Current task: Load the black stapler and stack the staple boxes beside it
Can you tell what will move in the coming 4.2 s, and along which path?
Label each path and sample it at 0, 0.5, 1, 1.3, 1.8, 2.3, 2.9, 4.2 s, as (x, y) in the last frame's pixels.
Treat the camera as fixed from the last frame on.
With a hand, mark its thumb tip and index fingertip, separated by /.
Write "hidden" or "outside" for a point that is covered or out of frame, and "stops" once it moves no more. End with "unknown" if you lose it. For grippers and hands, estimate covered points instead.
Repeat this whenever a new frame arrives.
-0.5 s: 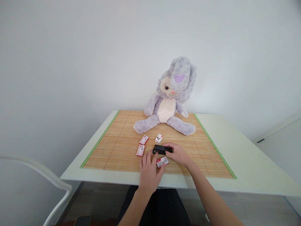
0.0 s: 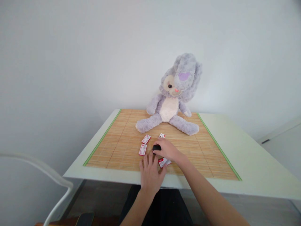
black stapler: (159, 148) (169, 150) stops
red and white staple box: (164, 162) (165, 162) (164, 161) (166, 161) (165, 161) (164, 161) (158, 161) (157, 161)
left hand: (163, 165)/(160, 154) (166, 166)/(160, 152) (160, 166)/(161, 159) (162, 166)/(164, 158) (159, 166)/(160, 158) (157, 165)/(155, 153) stops
right hand: (155, 152)/(155, 149) (184, 146)/(183, 143) (188, 155)/(187, 155) (173, 160)/(172, 164) (170, 166)/(168, 158) (170, 163)/(168, 154) (157, 150)/(158, 150) (160, 162)/(159, 164)

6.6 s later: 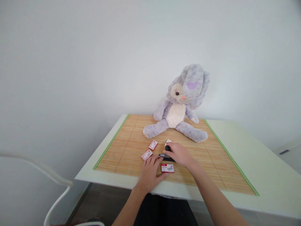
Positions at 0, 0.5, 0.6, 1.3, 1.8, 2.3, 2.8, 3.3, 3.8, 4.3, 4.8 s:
black stapler: (168, 154) (165, 154) (167, 155) (177, 155) stops
red and white staple box: (167, 168) (167, 168) (167, 168) (152, 160) (154, 159) (155, 154) (150, 158) (153, 154) (152, 154) (140, 159) (142, 159)
red and white staple box: (153, 145) (153, 145) (153, 145) (153, 145) (153, 145) (153, 143) (148, 144) (149, 143) (148, 144) (138, 148) (137, 148)
left hand: (167, 175)/(165, 159) (167, 175)/(165, 160) (167, 175)/(166, 161) (152, 163)/(149, 158) (155, 161)/(152, 149) (156, 156)/(154, 147) (152, 159)/(148, 149) (156, 156)/(150, 146) (153, 155)/(150, 147) (142, 160)/(139, 151) (148, 158)/(145, 147)
right hand: (164, 152)/(167, 151) (162, 157)/(163, 154) (166, 157)/(166, 155) (178, 156)/(179, 153) stops

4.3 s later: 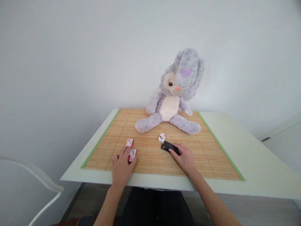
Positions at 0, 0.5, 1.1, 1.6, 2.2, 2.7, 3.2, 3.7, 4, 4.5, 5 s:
black stapler: (170, 148) (170, 149) (170, 148) (170, 149) (164, 150) (144, 151) (136, 151) (133, 151) stops
red and white staple box: (132, 155) (133, 155) (132, 156) (132, 156) (132, 156) (132, 156) (129, 155) (126, 156) stops
red and white staple box: (129, 144) (128, 145) (128, 144) (128, 144) (128, 144) (128, 144) (125, 144) (123, 144) stops
white staple box with black picture: (162, 137) (162, 137) (152, 139) (136, 143) (133, 144) (133, 144) (131, 144) (129, 144) stops
left hand: (134, 156)/(131, 147) (140, 154)/(137, 143) (151, 143)/(155, 140) (133, 149)/(137, 144) (124, 148)/(125, 143) (125, 148)/(126, 144) (123, 148)/(124, 146) (120, 148)/(121, 146) (121, 147)/(121, 147) (121, 147)/(121, 147) (122, 151)/(121, 146)
right hand: (172, 150)/(172, 146) (172, 150)/(172, 146) (172, 150)/(172, 146) (172, 150)/(172, 146) (165, 154)/(165, 154) (144, 159)/(142, 154) (138, 164)/(136, 159) (133, 164)/(135, 152) (133, 164)/(135, 152) (134, 163)/(135, 152) (146, 159)/(148, 145)

